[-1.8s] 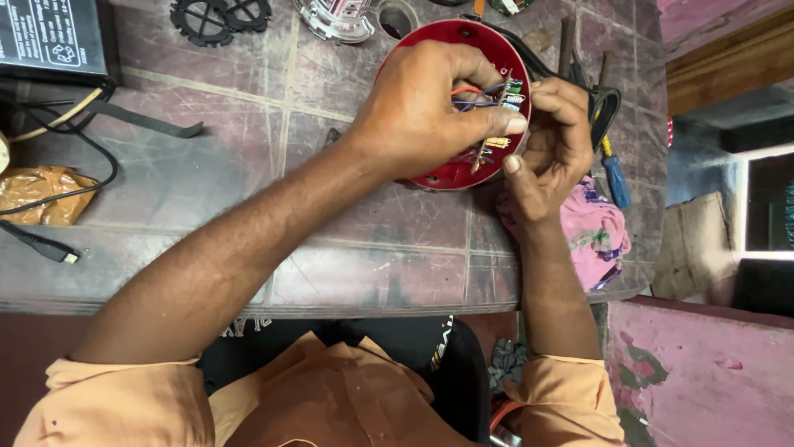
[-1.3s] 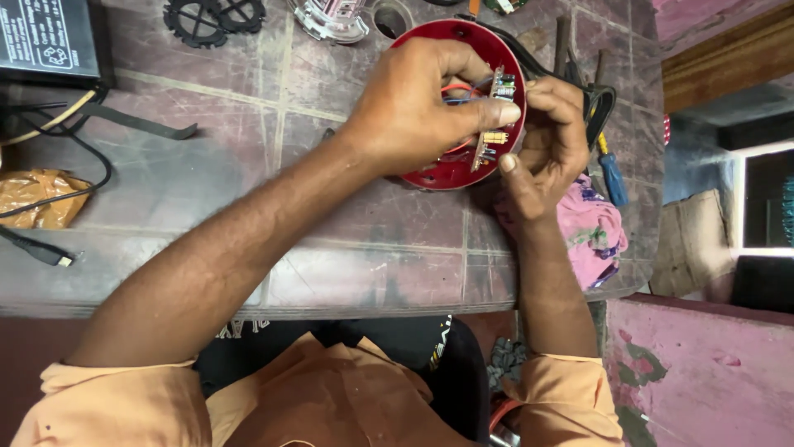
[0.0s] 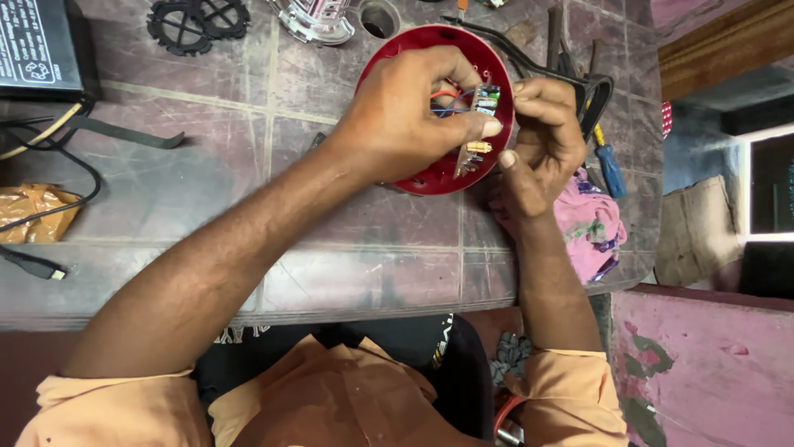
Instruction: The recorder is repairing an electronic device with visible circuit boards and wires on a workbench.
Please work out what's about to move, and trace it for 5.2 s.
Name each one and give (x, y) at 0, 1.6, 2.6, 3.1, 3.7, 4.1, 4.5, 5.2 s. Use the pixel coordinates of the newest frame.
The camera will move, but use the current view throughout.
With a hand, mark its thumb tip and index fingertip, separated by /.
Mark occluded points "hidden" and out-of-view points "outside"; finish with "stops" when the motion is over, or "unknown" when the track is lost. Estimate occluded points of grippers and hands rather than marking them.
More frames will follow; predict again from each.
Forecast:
red plastic lantern housing: (435, 109) (438, 102) (444, 97) (435, 97) (442, 99) (448, 99) (441, 81) (436, 39)
green circuit board with wires: (476, 127) (481, 111) (471, 110) (472, 106) (472, 111) (476, 112) (500, 96) (434, 149)
right hand: (506, 153)/(517, 105) (505, 128)/(507, 63) (489, 118)/(501, 90) (487, 118)/(507, 82) (485, 118)/(505, 91) (485, 119)/(507, 91) (518, 114)/(538, 89) (474, 134)/(468, 107)

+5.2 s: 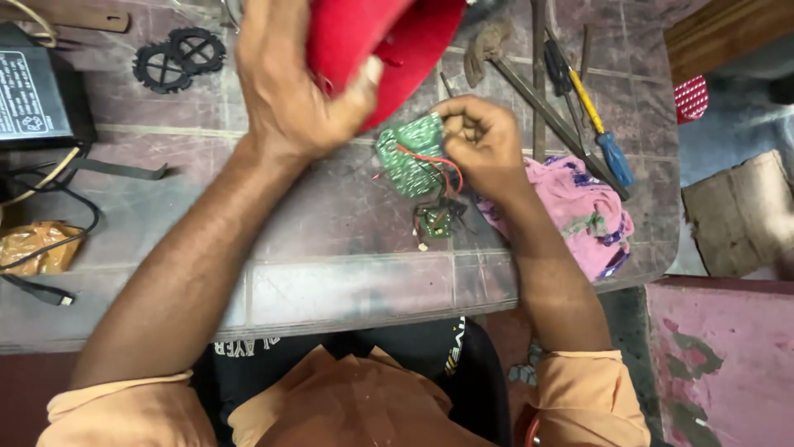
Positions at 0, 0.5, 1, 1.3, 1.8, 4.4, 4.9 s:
red plastic lantern housing: (378, 52) (470, 77) (479, 105) (475, 104) (468, 99) hidden hidden
green circuit board with wires: (413, 155) (438, 174) (404, 154) (405, 158) (441, 93) stops
chrome LED reflector column: (273, 39) (273, 39) (273, 39) (273, 39) (273, 39) (273, 39) outside
left hand: (365, 56)/outside (461, 181)/(493, 168) (435, 204)/(438, 28) (451, 196)/(447, 37) (450, 175)/(444, 42) (201, 46)/(135, 31) unknown
right hand: (453, 136)/(444, 110) (550, 97)/(517, 75) (561, 125)/(514, 78) (554, 126)/(516, 81) (562, 83)/(523, 31) (381, 119)/(383, 38) (328, 19)/outside

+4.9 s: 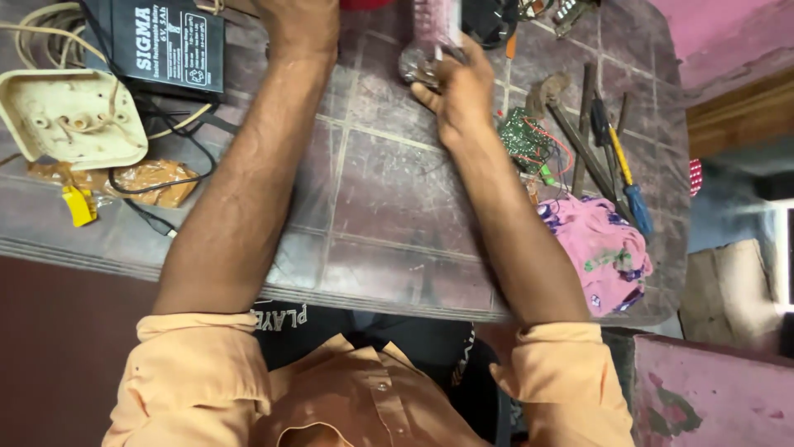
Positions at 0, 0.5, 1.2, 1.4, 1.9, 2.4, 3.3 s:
red plastic lantern housing: hidden (499, 88) (537, 140) stops
chrome LED reflector column: (435, 30) (661, 152) (591, 113) (585, 114) (575, 81) (548, 81) (642, 149)
small chrome reflector piece: hidden hidden hidden hidden (542, 105) (531, 93) (529, 94)
right hand: (438, 60)/(452, 33) (641, 134)/(628, 111) (605, 133)/(569, 81) (596, 125)/(561, 90) (553, 115)/(554, 81) (572, 96)/(563, 68) (639, 149)/(614, 141)

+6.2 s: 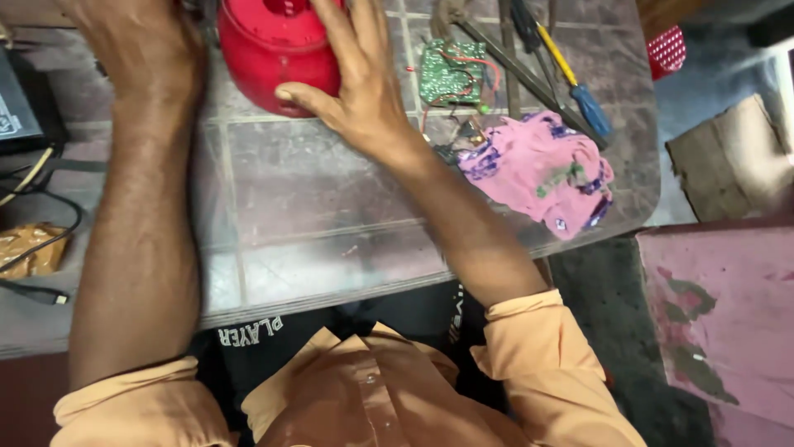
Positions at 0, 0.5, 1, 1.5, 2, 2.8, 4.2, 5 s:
red plastic lantern housing: (285, 47) (272, 67) (272, 67) (252, 38) (223, 27) stops
green circuit board with wires: (452, 73) (452, 73) (426, 69) (416, 5) (367, 25) (350, 63) (377, 48) (362, 48)
right hand: (280, 93)/outside (400, 66)/(444, 3) (439, 95)/(455, 66) outside (412, 55)/(425, 43) (366, 100)/(384, 21) (387, 71)/(408, 18) (393, 81)/(435, 19)

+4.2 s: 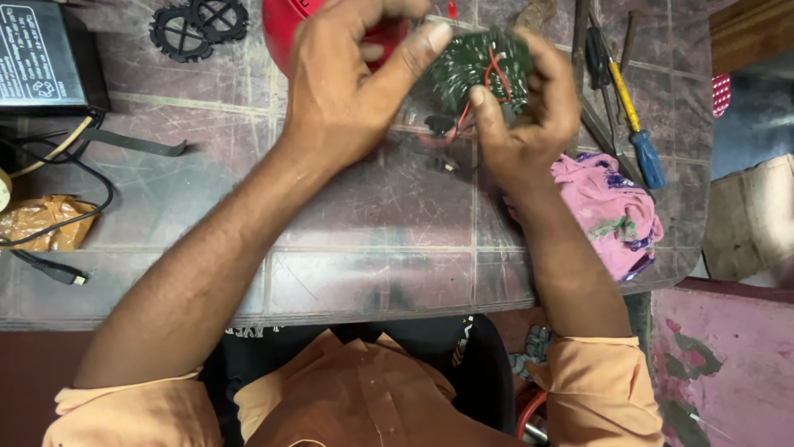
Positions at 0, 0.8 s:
green circuit board with wires: (479, 72) (459, 65)
left hand: (433, 26)/(433, 33) (417, 69)/(414, 19)
right hand: (475, 92)/(513, 38) (487, 113)/(560, 60)

